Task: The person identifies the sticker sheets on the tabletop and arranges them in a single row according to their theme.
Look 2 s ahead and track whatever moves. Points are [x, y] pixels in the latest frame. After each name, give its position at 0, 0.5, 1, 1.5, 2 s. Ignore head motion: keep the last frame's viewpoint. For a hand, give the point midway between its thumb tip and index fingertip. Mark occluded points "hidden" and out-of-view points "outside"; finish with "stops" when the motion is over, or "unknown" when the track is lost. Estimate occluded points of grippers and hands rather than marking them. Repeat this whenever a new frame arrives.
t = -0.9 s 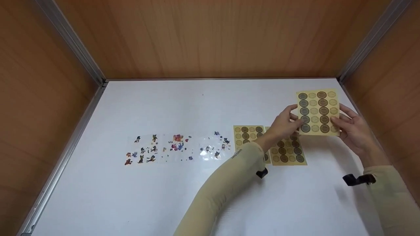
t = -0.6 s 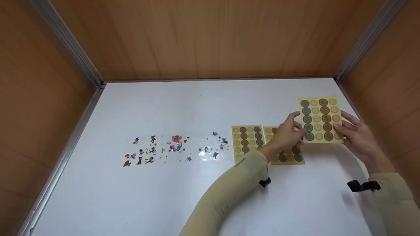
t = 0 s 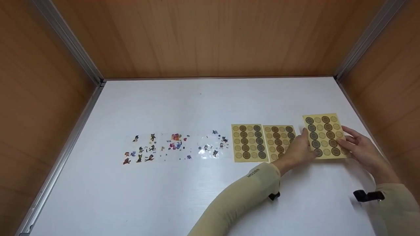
yellow sheet of round stickers: [325, 136] [323, 142] [323, 145] [320, 144] [318, 143]
left hand: [308, 140] [305, 145] [304, 148] [305, 159] [306, 161]
right hand: [335, 133] [331, 140] stops

